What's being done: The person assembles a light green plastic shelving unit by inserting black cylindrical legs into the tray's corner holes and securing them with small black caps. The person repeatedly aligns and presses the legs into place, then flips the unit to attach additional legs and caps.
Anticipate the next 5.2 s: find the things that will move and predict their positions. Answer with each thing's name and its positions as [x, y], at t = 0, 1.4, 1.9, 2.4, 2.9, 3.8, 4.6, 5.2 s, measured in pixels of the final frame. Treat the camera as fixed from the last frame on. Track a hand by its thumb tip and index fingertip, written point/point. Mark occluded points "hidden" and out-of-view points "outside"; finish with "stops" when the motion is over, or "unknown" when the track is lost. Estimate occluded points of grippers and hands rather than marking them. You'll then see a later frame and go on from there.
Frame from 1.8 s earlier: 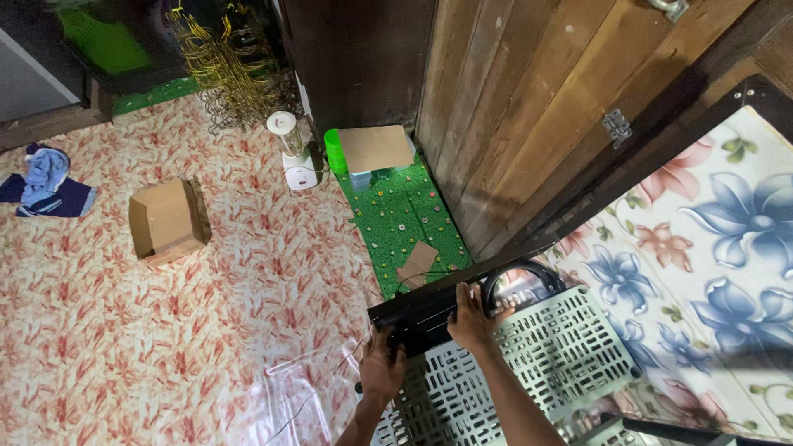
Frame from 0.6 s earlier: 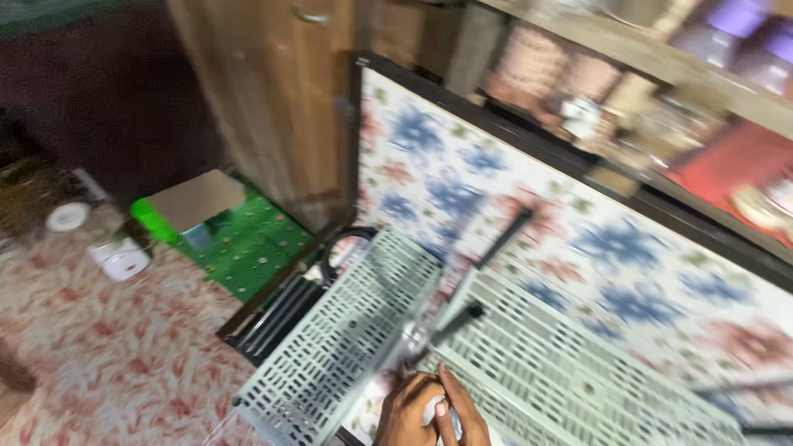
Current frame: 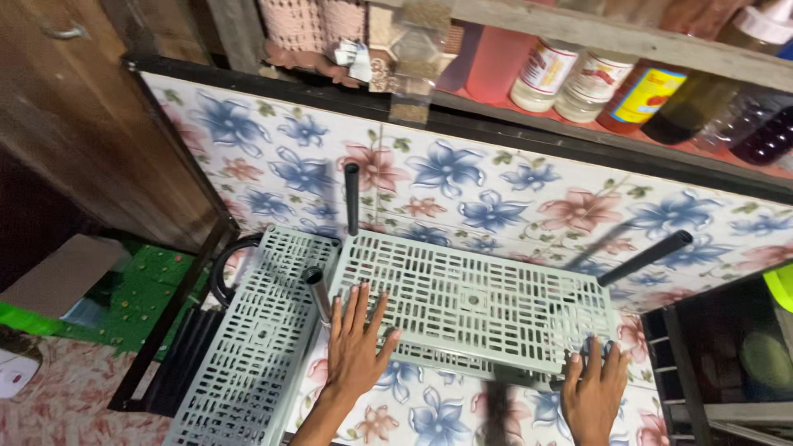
left hand: [397, 332]/[383, 292] [381, 326]/[361, 295] [347, 321]/[324, 331] [344, 295]/[343, 294] [348, 304]/[339, 306] [346, 307]/[343, 302] [348, 306]/[344, 310] [343, 304]/[342, 289]
right hand: [573, 358]/[596, 338] [330, 304]/[337, 280] [313, 298]/[317, 270] [292, 286]/[301, 281] [283, 276]/[310, 300] [288, 276]/[310, 297] [288, 285]/[305, 290] [306, 292]/[318, 278]

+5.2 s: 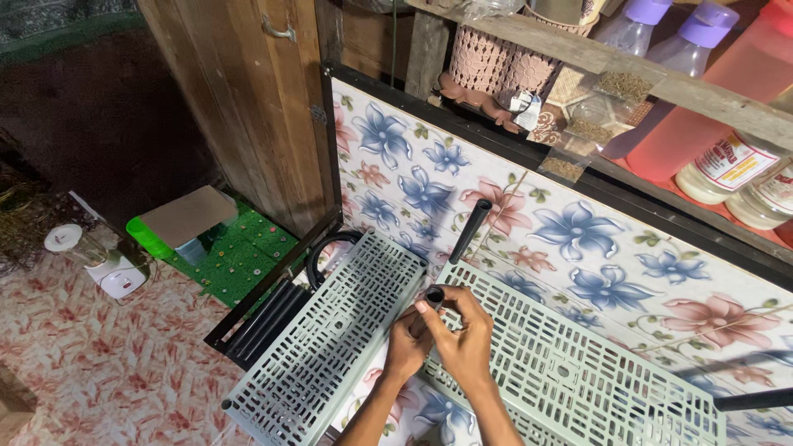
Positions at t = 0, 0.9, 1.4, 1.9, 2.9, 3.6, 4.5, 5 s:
right hand: [423, 305]/[436, 296] [426, 309]/[437, 290] [420, 308]/[438, 288] [424, 309]/[430, 286] [419, 307]/[428, 278] [425, 302]/[436, 277] [420, 301]/[436, 278] [416, 301]/[432, 286]

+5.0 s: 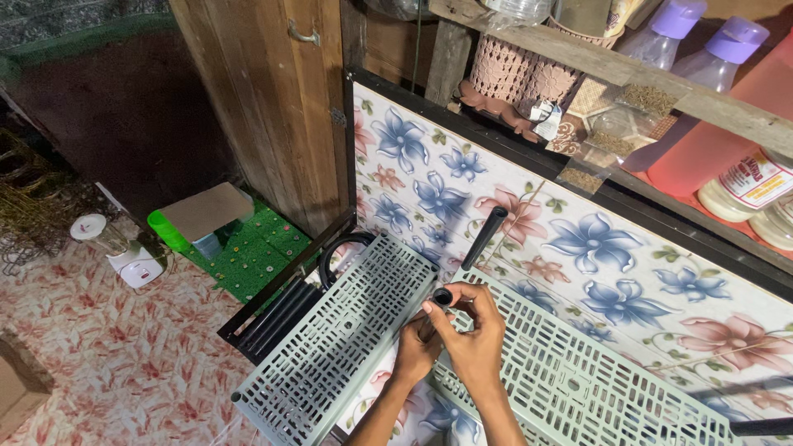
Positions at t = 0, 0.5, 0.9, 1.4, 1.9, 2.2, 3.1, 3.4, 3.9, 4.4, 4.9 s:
left hand: [445, 331]/[448, 312] [443, 329]/[446, 313] [441, 331]/[449, 314] [446, 327]/[445, 320] [445, 326]/[446, 321] [443, 326]/[449, 316] [442, 331]/[448, 314] [444, 326]/[440, 331] [447, 331]/[451, 318] [446, 327]/[444, 324] [442, 329]/[444, 325]
right hand: [429, 306]/[445, 291] [434, 311]/[441, 284] [429, 311]/[443, 287] [437, 311]/[446, 285] [439, 309]/[454, 280] [432, 314]/[442, 286] [427, 311]/[442, 286] [438, 307]/[451, 279] [429, 310]/[443, 286] [436, 309]/[446, 283] [442, 307]/[461, 278]

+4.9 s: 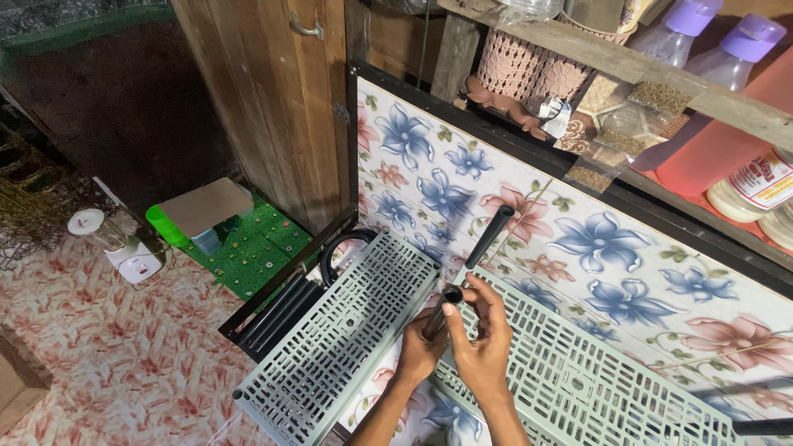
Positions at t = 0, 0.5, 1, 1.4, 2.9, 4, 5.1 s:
black cylindrical leg: [437, 318] [435, 323] [434, 323] [436, 323] [438, 323] [440, 318] [314, 301]
left hand: [446, 328]/[448, 324] [449, 330]/[453, 322] [447, 329]/[452, 323] [444, 329]/[449, 323] [447, 330]/[450, 321] [445, 327]/[449, 325] [293, 360]/[283, 339]
right hand: [448, 307]/[467, 278] [436, 309]/[453, 288] [439, 309]/[452, 288] [440, 309]/[450, 287] [439, 309]/[453, 289] [450, 309]/[457, 283] [334, 279]/[337, 263]

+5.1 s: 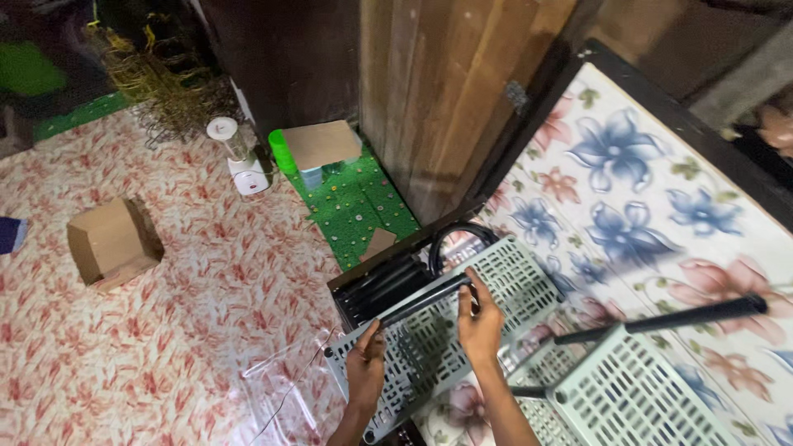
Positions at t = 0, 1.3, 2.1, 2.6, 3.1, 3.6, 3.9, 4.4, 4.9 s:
black cylindrical leg: [424, 301] [386, 300] hidden hidden hidden hidden hidden hidden hidden
black cylindrical leg: [694, 316] [694, 316] [694, 316] [694, 316] [694, 316] [694, 316] [688, 324] [688, 329] [680, 327]
left hand: [380, 350]/[375, 322] [363, 322]/[348, 306] [601, 438]/[601, 391] [599, 438]/[603, 390] [649, 389]/[630, 333] [654, 390]/[634, 331] [634, 396]/[632, 336] [652, 394]/[631, 337] [657, 393]/[635, 336]
right hand: [462, 292]/[468, 274] [420, 293]/[424, 263] outside/[630, 425] outside outside [652, 425]/[673, 404] [682, 351]/[704, 328] [735, 324]/[736, 322] [729, 320]/[732, 314]

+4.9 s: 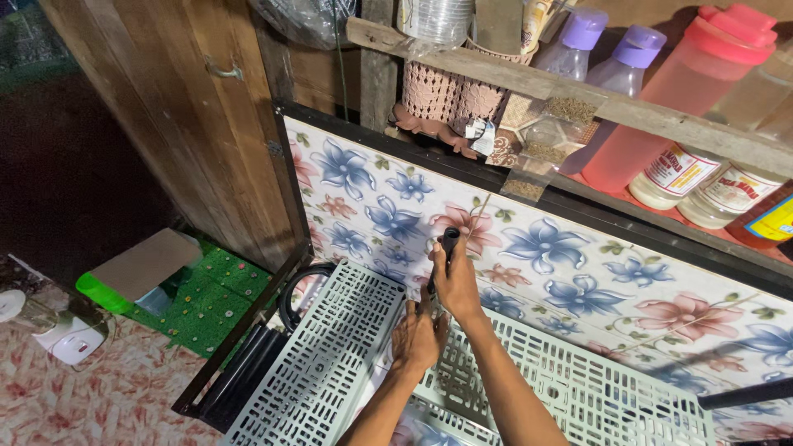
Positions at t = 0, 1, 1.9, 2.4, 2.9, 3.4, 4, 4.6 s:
left hand: [446, 317]/[420, 284] [446, 279]/[437, 280] [448, 273]/[441, 283] [447, 275]/[443, 282] [447, 275]/[438, 279] stops
right hand: [437, 245]/[446, 239] [435, 226]/[436, 249] [442, 244]/[455, 234] [443, 237]/[457, 231] [440, 238]/[460, 233] [444, 240]/[459, 226] [448, 238]/[462, 225] [443, 238]/[460, 232]

